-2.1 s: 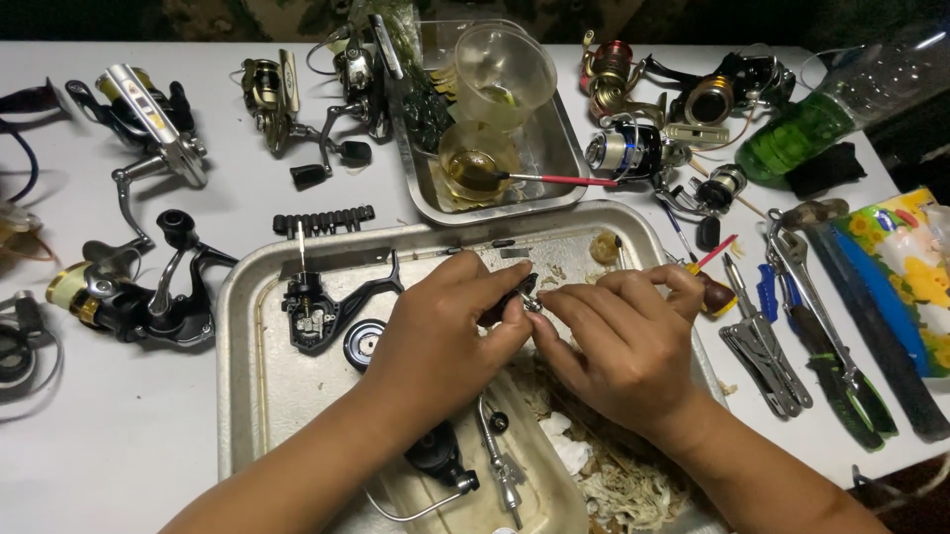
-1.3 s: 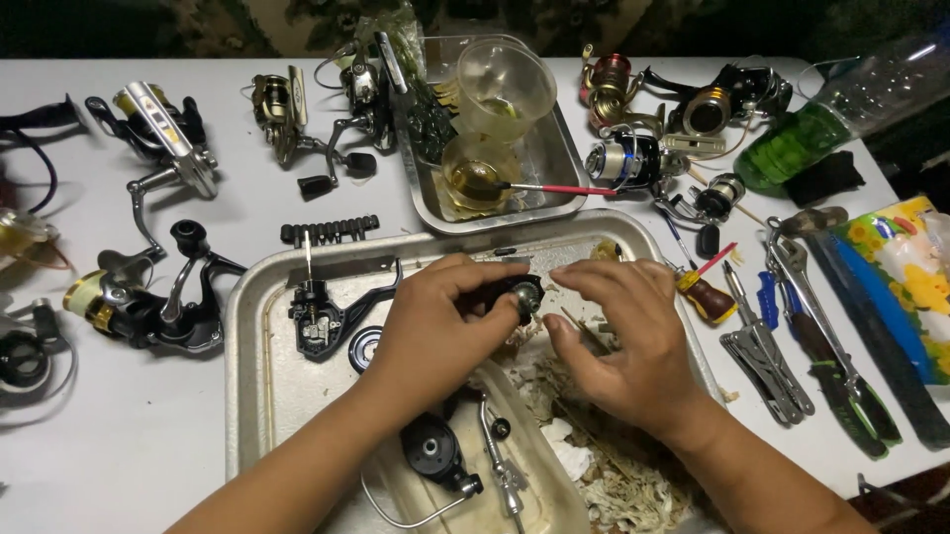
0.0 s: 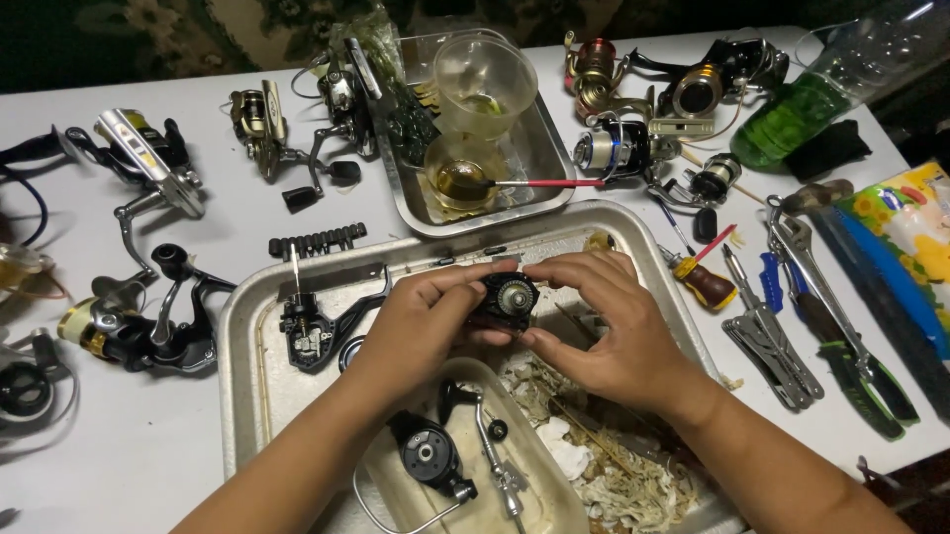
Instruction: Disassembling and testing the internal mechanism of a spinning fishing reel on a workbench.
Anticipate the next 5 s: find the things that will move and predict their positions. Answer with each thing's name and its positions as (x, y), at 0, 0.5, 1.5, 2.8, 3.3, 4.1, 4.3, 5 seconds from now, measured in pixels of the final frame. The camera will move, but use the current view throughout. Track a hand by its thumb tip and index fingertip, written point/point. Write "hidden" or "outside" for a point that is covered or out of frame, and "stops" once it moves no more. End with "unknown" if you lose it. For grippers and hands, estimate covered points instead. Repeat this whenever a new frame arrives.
black reel side cover with bearing: (508, 300) (505, 298) (543, 346) (543, 288) (505, 286) hidden hidden hidden
black reel body with shaft: (310, 335) (310, 335) (310, 335) (310, 335) (310, 335) (325, 327) (339, 300) (526, 328)
left hand: (481, 286)/(517, 263) (479, 287)/(512, 260) (294, 361)/(302, 313) (232, 313)/(197, 274) (219, 321)/(205, 283) (201, 323)/(186, 286) (247, 315)/(243, 266) (501, 303)/(529, 284)
right hand: (525, 336)/(528, 275) (514, 350)/(520, 268) (556, 388)/(551, 323) (554, 318)/(553, 265) (514, 295)/(500, 225) (411, 288)/(384, 293) (410, 261)/(410, 263) (591, 352)/(594, 288)

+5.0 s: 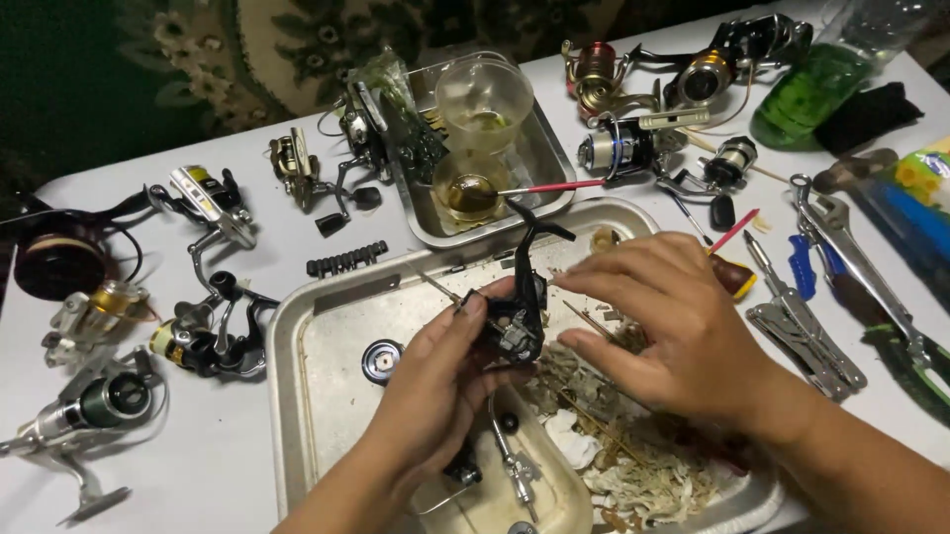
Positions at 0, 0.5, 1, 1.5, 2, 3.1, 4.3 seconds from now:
black reel body with shaft: (512, 326) (537, 345) (555, 355) (571, 374) (568, 379) stops
left hand: (482, 304)/(517, 285) (508, 338)/(528, 312) (521, 364)/(527, 383) (489, 371)/(486, 348) (481, 368)/(482, 366) (482, 370)/(481, 360) (486, 379)/(486, 354)
right hand: (561, 344)/(559, 285) (538, 382)/(552, 313) (537, 391)/(532, 320) (546, 407)/(552, 344) (550, 400)/(554, 352) stops

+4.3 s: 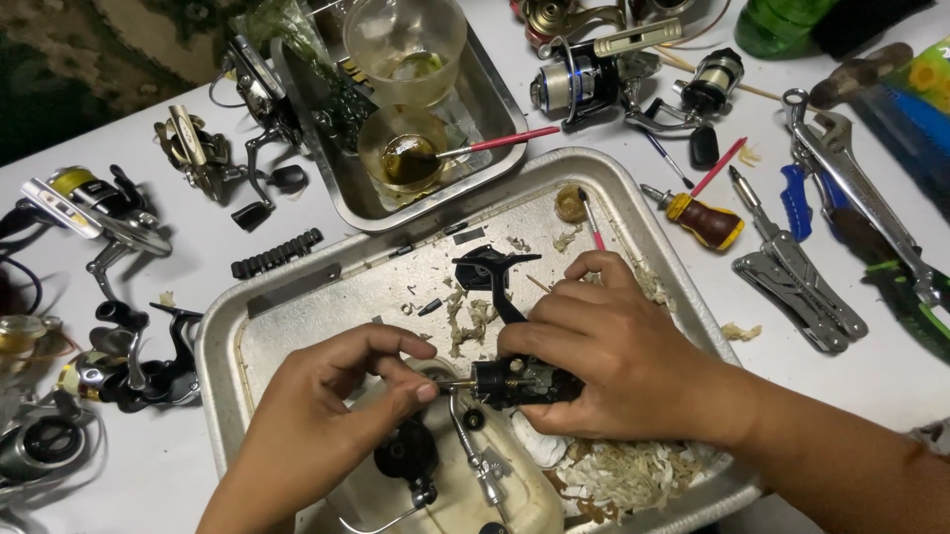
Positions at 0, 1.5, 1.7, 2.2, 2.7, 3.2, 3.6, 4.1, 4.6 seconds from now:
black reel body with shaft: (528, 380) (513, 334) (505, 325) (439, 309) (368, 323) (269, 259) (285, 273) (254, 249) (242, 285)
long screwdriver with red handle: hidden (669, 416) (669, 416) (669, 416) (669, 416) (669, 416) (655, 364) (663, 305) (450, 348)
left hand: (436, 389)/(435, 357) (443, 435)/(427, 318) (384, 361)/(428, 270) (285, 288)/(379, 251) (352, 286)/(394, 256) (248, 223)/(260, 189) (189, 222)/(280, 198) (155, 210)/(218, 166) (177, 242)/(191, 202)
right hand: (509, 401)/(505, 350) (521, 370)/(507, 312) (510, 362)/(489, 295) (437, 348)/(417, 271) (395, 346)/(328, 274) (640, 349)/(633, 335) (670, 377)/(690, 370) (690, 327)/(666, 287) (495, 372)/(450, 319)

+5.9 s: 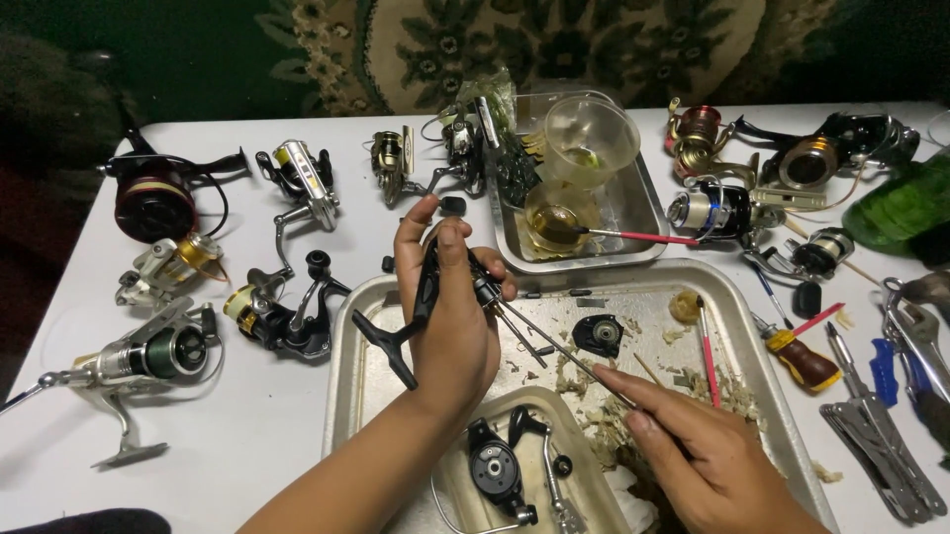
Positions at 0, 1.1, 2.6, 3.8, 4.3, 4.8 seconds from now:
black reel body with shaft: (460, 279) (481, 305) (444, 293) (432, 281) (430, 267) (475, 293)
long screwdriver with red handle: (616, 393) (618, 416) (608, 408) (609, 360) (663, 361) (668, 367)
left hand: (443, 230)/(436, 202) (474, 264)/(459, 219) (430, 256)/(405, 203) (429, 246)/(388, 200) (404, 230)/(399, 181) (465, 255)/(500, 204)
right hand: (633, 420)/(601, 367) (620, 450)/(592, 383) (629, 416)/(586, 408) (636, 366)/(603, 357) (671, 379)/(655, 356) (664, 384)/(640, 349)

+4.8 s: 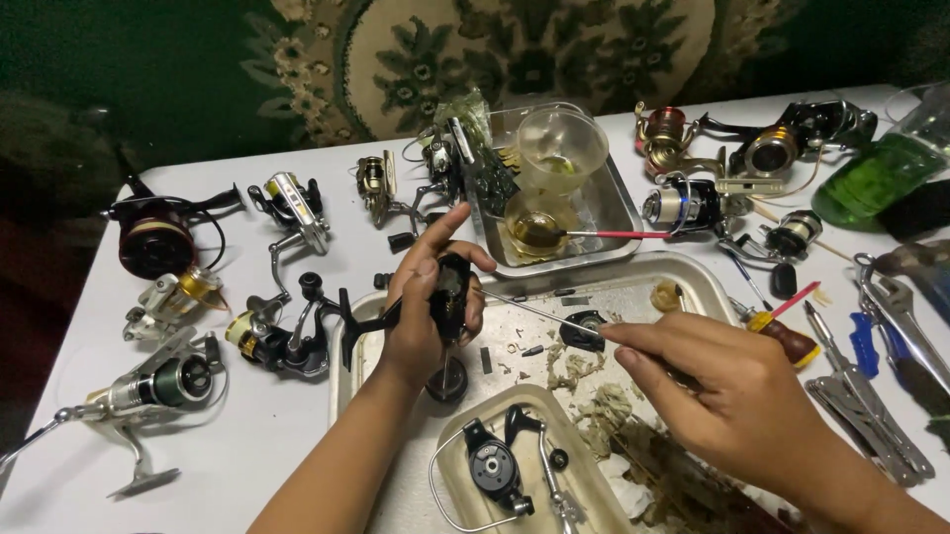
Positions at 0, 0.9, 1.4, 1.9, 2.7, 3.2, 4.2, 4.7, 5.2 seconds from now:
black reel body with shaft: (447, 294) (460, 301) (468, 305) (468, 307) (475, 309) stops
long screwdriver with red handle: (609, 338) (605, 361) (587, 357) (613, 348) (618, 341) (617, 345) (616, 339) stops
left hand: (433, 258)/(465, 210) (467, 284)/(500, 234) (477, 279)/(517, 237) (491, 262)/(513, 240) (497, 264)/(514, 312) stops
right hand: (621, 361)/(599, 331) (625, 370)/(571, 342) (613, 388)/(580, 350) (611, 371)/(600, 322) (616, 354)/(602, 301) (618, 357)/(603, 314) (616, 354)/(608, 308) (621, 353)/(604, 311) (617, 351)/(599, 317)

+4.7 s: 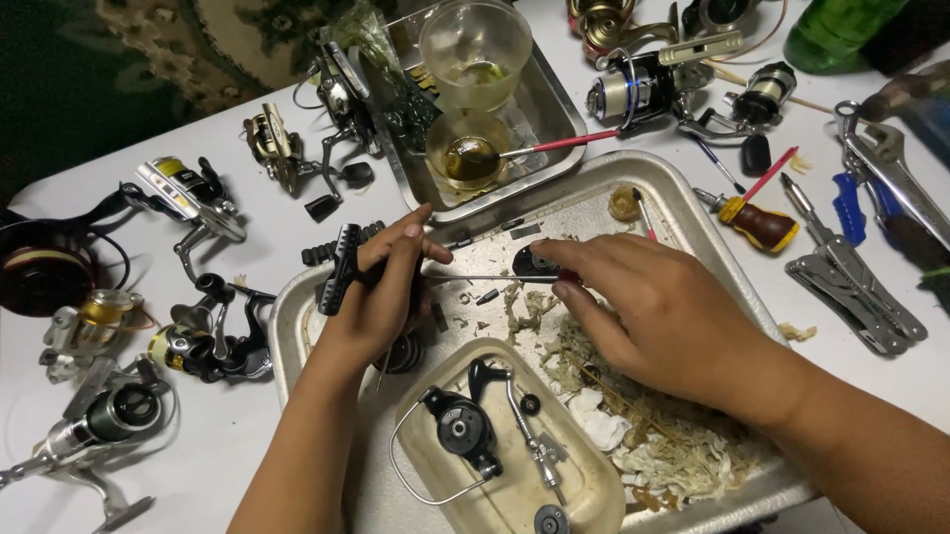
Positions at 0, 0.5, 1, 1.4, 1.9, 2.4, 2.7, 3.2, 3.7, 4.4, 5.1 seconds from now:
black reel body with shaft: (405, 277) (407, 277) (402, 270) (387, 264) (391, 263) (376, 252) (338, 254) (336, 253) (340, 257) (346, 257) (327, 263)
long screwdriver with red handle: (557, 277) (555, 278) (552, 272) (630, 324) (639, 323) (556, 286) (534, 314) (509, 324) (513, 331) stops
left hand: (412, 227)/(450, 268) (413, 226)/(451, 263) (402, 216)/(432, 198) (384, 211)/(416, 188) (384, 206)/(426, 185) (355, 207)/(373, 170) (307, 210)/(288, 185) (316, 218)/(274, 183) (306, 222)/(279, 187) (309, 223)/(288, 188) (295, 226)/(262, 183)
right hand: (565, 294)/(538, 250) (564, 291)/(533, 259) (572, 287)/(541, 259) (660, 328)/(630, 323) (662, 343)/(633, 325) (589, 321)/(558, 280) (556, 348)/(517, 293) (535, 358)/(496, 307) (537, 362)/(497, 311) (536, 367)/(496, 315) (542, 357)/(500, 317)

